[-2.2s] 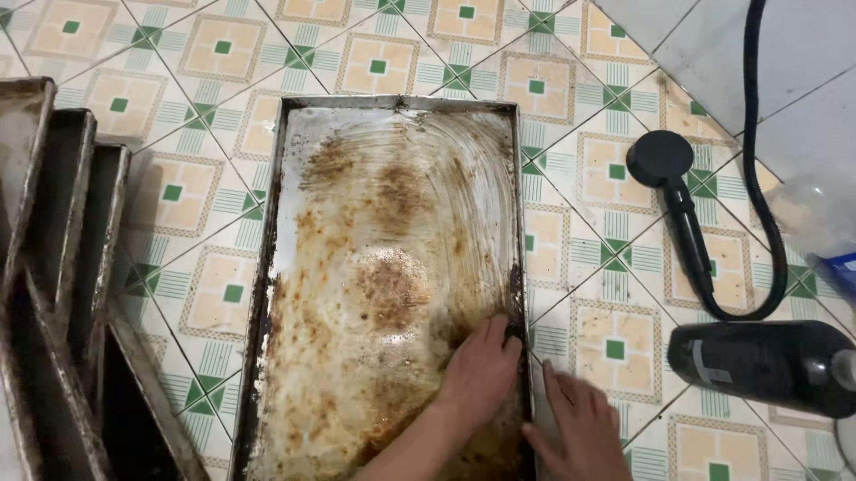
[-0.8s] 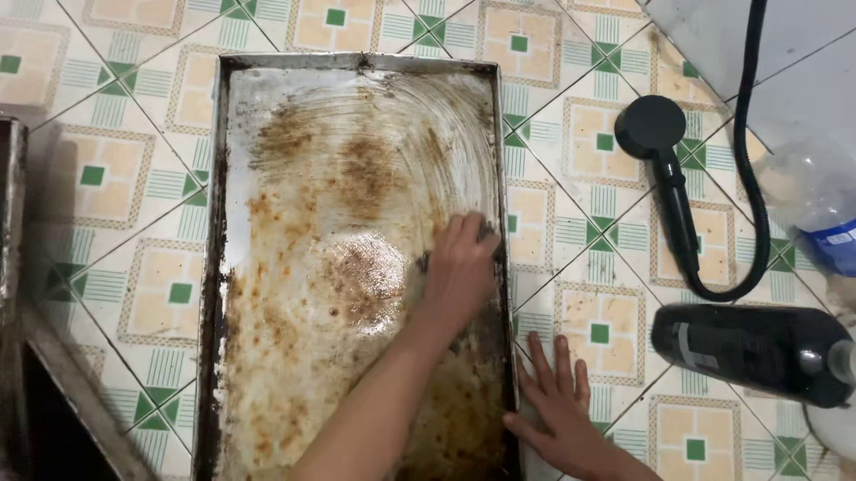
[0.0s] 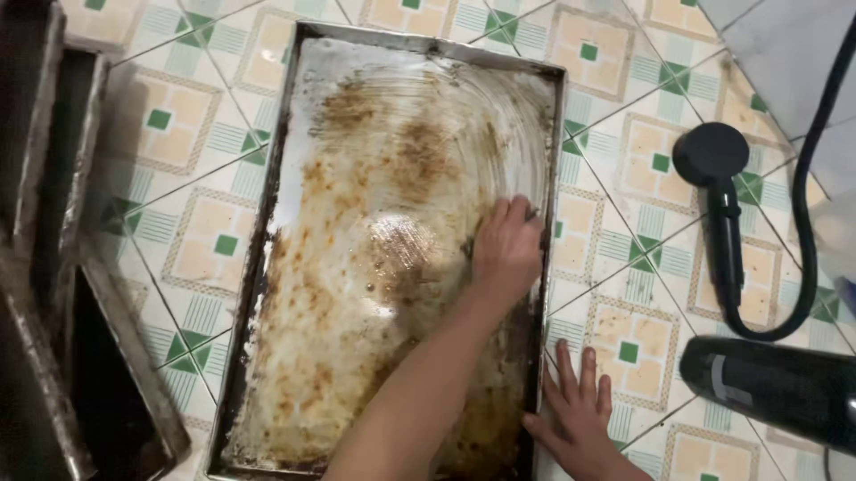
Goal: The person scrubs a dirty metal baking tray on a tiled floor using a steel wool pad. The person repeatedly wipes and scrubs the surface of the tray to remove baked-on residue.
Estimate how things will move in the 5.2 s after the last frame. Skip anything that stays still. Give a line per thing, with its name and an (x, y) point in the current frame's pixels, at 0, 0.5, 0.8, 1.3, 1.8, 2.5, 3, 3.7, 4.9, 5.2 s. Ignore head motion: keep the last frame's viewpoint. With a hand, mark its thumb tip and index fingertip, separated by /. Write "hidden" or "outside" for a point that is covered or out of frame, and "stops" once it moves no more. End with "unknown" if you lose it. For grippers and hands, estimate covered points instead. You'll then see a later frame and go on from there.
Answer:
steel wool pad: (506, 230) (503, 255) (508, 215) (500, 221) (504, 264) (498, 303) (501, 330) (504, 293) (504, 305) (505, 254)
left hand: (518, 247)/(532, 237) (526, 269)/(534, 264) (533, 229)/(541, 230) (507, 249)/(540, 239) (525, 279)/(539, 281) (507, 330)/(532, 321) (504, 357)/(531, 354) (511, 319)/(523, 312) (514, 338)/(539, 326) (502, 279)/(529, 278)

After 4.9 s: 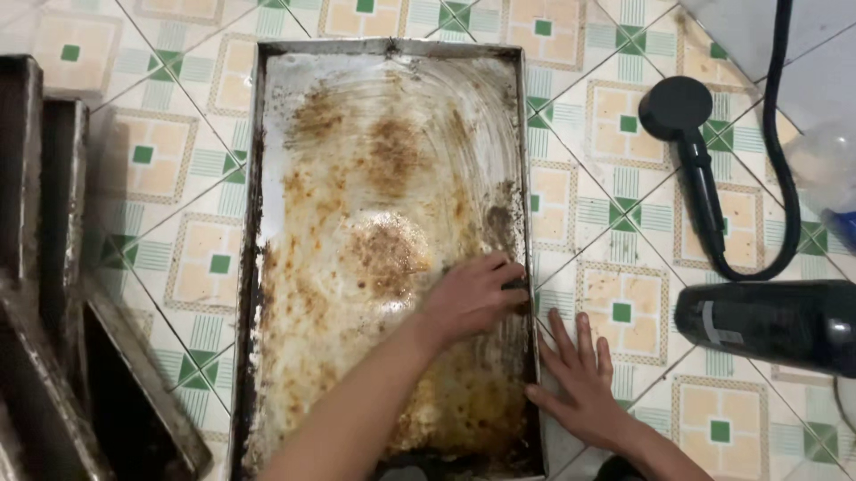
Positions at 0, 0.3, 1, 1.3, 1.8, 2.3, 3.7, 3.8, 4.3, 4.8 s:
steel wool pad: (492, 281) (486, 231) (491, 342) (494, 326) (495, 342) (489, 282) (500, 363) (489, 283) (469, 246) (490, 338)
left hand: (506, 311)/(529, 295) (487, 256)/(513, 252) (500, 381)/(516, 355) (506, 343)/(517, 329) (510, 368)/(513, 352) (494, 299)/(506, 290) (514, 388)/(515, 384) (526, 272)/(521, 285) (468, 239)/(484, 241) (487, 353)/(501, 348)

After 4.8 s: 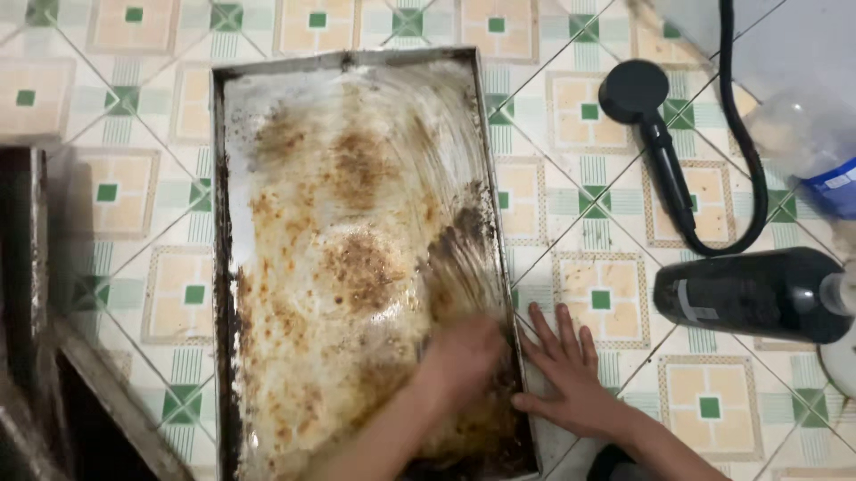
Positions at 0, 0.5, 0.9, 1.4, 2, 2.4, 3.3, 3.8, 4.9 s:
steel wool pad: (473, 341) (463, 286) (391, 251) (473, 362) (425, 277) (441, 306) (445, 284) (460, 336) (477, 333)
left hand: (472, 357)/(486, 350) (470, 300)/(475, 305) (399, 256)/(389, 259) (466, 371)/(484, 370) (443, 290)/(444, 295) (436, 300)/(460, 321) (460, 279)/(461, 292) (472, 341)/(477, 348) (487, 356)/(491, 356)

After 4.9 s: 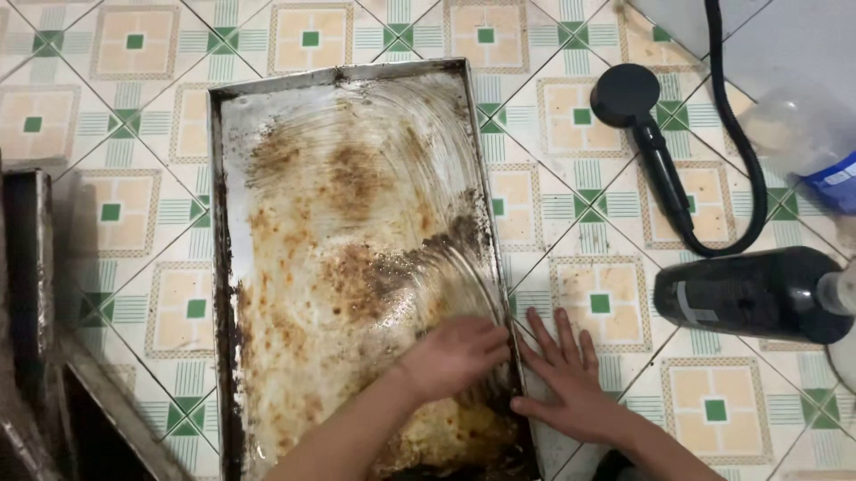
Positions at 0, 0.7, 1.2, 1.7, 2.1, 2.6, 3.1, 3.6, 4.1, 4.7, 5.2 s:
dirty metal baking tray: (361, 275) (361, 275) (361, 275) (361, 275) (361, 275) (366, 279) (373, 275) (339, 284) (329, 286) (323, 280) (328, 277)
steel wool pad: (476, 339) (493, 299) (496, 264) (486, 234) (508, 333) (512, 336) (513, 340) (494, 357) (492, 356) (470, 305) (518, 405)
left hand: (487, 362)/(491, 362) (511, 319)/(493, 282) (507, 280)/(508, 270) (481, 249)/(499, 254) (504, 366)/(518, 348) (501, 366)/(515, 358) (487, 368)/(514, 368) (493, 399)/(511, 369) (473, 382)/(502, 380) (453, 327)/(479, 316) (516, 447)/(515, 444)
right hand: (511, 402)/(513, 332) (507, 402)/(519, 322) (507, 404)/(521, 324) (505, 406)/(524, 323) (503, 412)/(527, 320) (510, 434)/(524, 434) (507, 418)/(520, 434) (494, 407)/(507, 394) (510, 438)/(514, 459) (508, 432)/(507, 453) (510, 432)/(510, 447)

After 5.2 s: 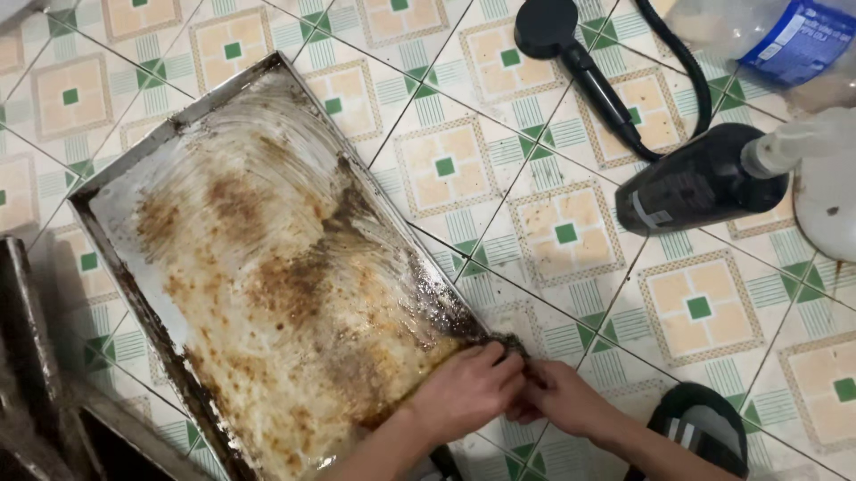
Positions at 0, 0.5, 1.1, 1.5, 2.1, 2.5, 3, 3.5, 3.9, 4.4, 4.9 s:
dirty metal baking tray: (292, 274) (287, 283) (275, 291) (274, 284) (276, 287) (280, 282) (283, 285) (284, 284) (284, 278) (277, 275) (276, 276)
steel wool pad: (503, 351) (483, 346) (387, 237) (462, 221) (495, 234) (446, 209) (364, 182) (430, 233) (411, 233) (371, 202) (401, 218)
left hand: (508, 390)/(507, 388) (482, 376)/(486, 373) (403, 264)/(405, 238) (475, 244)/(478, 230) (514, 257)/(512, 258) (453, 229)/(465, 223) (381, 209)/(384, 184) (463, 290)/(454, 237) (437, 235)/(435, 239) (375, 200)/(363, 192) (413, 216)/(402, 207)
right hand: (509, 381)/(513, 395) (510, 381)/(517, 398) (506, 297)/(507, 314) (504, 265)/(503, 281) (500, 264)/(496, 267) (503, 250)/(501, 262) stops

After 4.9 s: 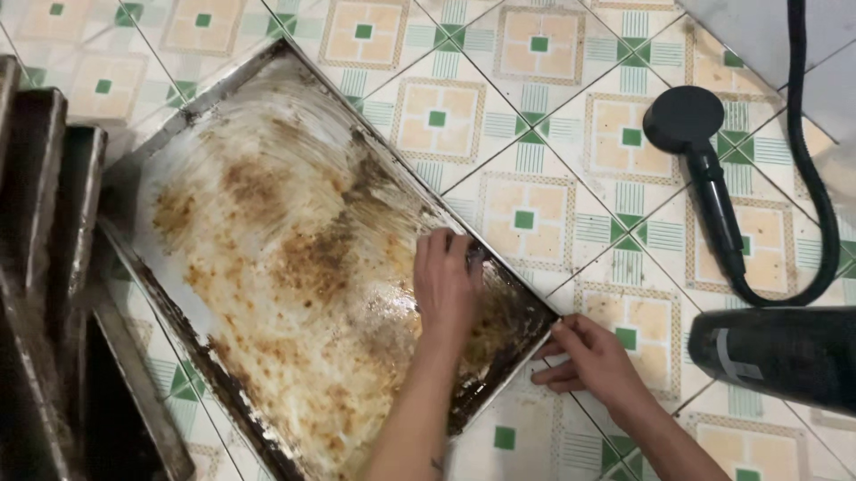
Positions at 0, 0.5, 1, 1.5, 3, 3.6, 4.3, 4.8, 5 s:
steel wool pad: (463, 251) (465, 262) (457, 263) (438, 231) (466, 261) (438, 221) (472, 266) (466, 260) (504, 306)
left hand: (476, 255)/(468, 241) (476, 262)/(480, 261) (473, 266)/(479, 259) (443, 235)/(447, 225) (479, 265)/(486, 257) (450, 222)/(447, 232) (481, 277)/(486, 279) (470, 276)/(473, 273) (509, 331)/(514, 329)
right hand: (553, 325)/(546, 336) (546, 327)/(552, 347) (538, 337)/(542, 359) (532, 334)/(539, 358) (539, 330)/(536, 351) stops

